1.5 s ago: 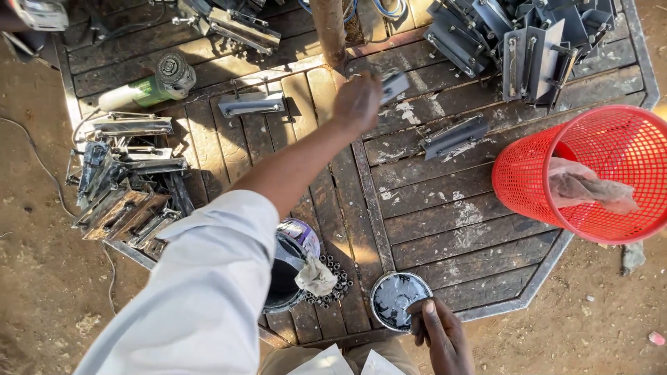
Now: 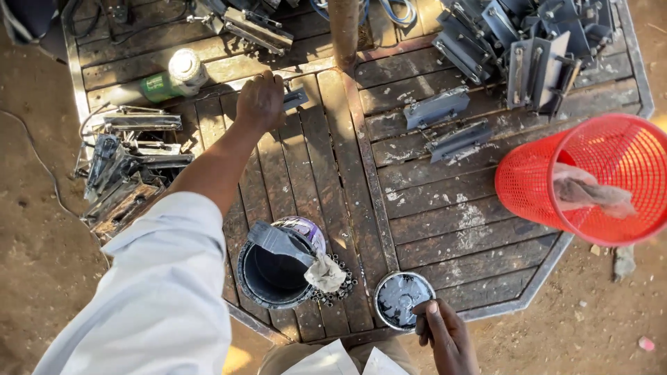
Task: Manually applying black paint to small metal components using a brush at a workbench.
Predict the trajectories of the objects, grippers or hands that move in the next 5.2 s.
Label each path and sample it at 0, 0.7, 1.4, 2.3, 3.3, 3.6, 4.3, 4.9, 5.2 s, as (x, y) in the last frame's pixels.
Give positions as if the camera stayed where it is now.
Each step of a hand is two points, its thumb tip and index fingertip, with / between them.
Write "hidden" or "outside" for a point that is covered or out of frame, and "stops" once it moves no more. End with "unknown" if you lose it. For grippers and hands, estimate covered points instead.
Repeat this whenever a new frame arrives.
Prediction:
grey painted flat metal plate: (277, 103) (455, 193) (443, 186) stops
left hand: (284, 112)/(276, 77) (449, 205)/(457, 181) (394, 333)/(377, 302) (277, 336)/(275, 324) (242, 332)/(236, 314) (228, 326)/(224, 300) (219, 307)/(212, 303) (231, 342)/(251, 294) (235, 298)/(246, 285)
right hand: (433, 304)/(413, 316) (430, 342)/(417, 360) (604, 208)/(596, 213) (400, 317)/(395, 317) (339, 344)/(340, 334) (303, 347)/(305, 339) (273, 363)/(278, 354) (306, 354)/(352, 335) (322, 329)/(343, 317)

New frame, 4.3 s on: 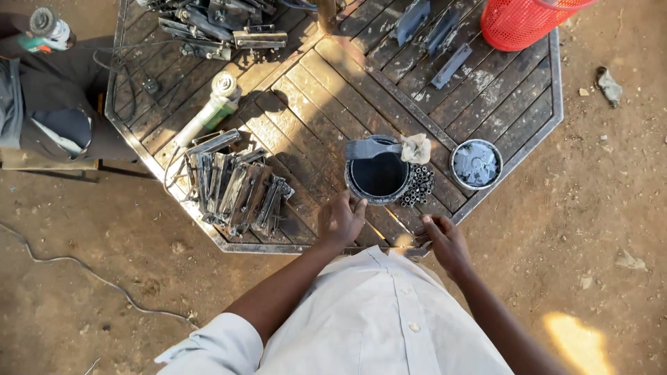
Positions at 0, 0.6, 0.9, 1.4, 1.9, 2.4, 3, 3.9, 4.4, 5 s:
rusty metal bracket assembly: (253, 198) (253, 198) (253, 198) (253, 198) (238, 184) (349, 174) (350, 173) (338, 194) (383, 172) (392, 175)
metal strip with two long bolts: hidden hidden hidden hidden hidden hidden (443, 191) (456, 142) (452, 116) (452, 116)
left hand: (363, 202)/(355, 205) (402, 168)/(394, 132) (376, 169)/(377, 160) (256, 190)/(222, 180) (248, 195)/(229, 186) (345, 150)/(349, 154) (349, 149)/(349, 148) (330, 160)/(319, 166) (373, 150)/(379, 153) (393, 152)/(396, 165)
right hand: (424, 218)/(421, 221) (455, 135)/(475, 106) (447, 151)/(453, 143) (415, 181)/(415, 177) (423, 173)/(421, 169) (355, 185)/(366, 173) (443, 203)/(443, 203) (459, 135)/(459, 135) (406, 178)/(405, 169) (393, 179)/(398, 173)

